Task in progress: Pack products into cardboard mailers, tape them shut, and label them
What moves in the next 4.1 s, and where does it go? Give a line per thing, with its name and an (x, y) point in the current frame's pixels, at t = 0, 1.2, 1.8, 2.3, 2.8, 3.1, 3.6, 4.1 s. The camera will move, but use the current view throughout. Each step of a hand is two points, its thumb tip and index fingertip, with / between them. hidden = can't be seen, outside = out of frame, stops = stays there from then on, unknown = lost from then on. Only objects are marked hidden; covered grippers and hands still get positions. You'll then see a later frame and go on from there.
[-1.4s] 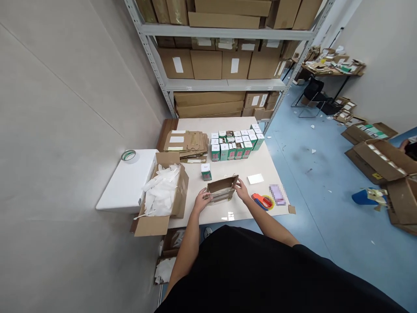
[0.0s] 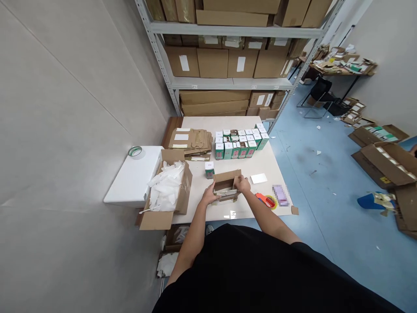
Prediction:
small brown cardboard mailer: (226, 185) (227, 191) (231, 192) (233, 193) (232, 192) (232, 193) (232, 195) (235, 193)
orange and blue tape dispenser: (267, 201) (267, 201) (267, 201) (267, 201) (264, 200) (264, 199) (240, 186) hidden
left hand: (220, 197)/(215, 181) (218, 190)/(216, 186) (228, 196)/(222, 185) (230, 196)/(223, 185) (230, 193)/(223, 184) (228, 194)/(222, 185) (229, 195)/(222, 186) (229, 190)/(225, 179)
right hand: (236, 183)/(238, 179) (238, 189)/(239, 184) (241, 196)/(243, 186) (250, 189)/(252, 179) (262, 205)/(263, 202) (262, 203)/(263, 200) (241, 193)/(241, 188) unknown

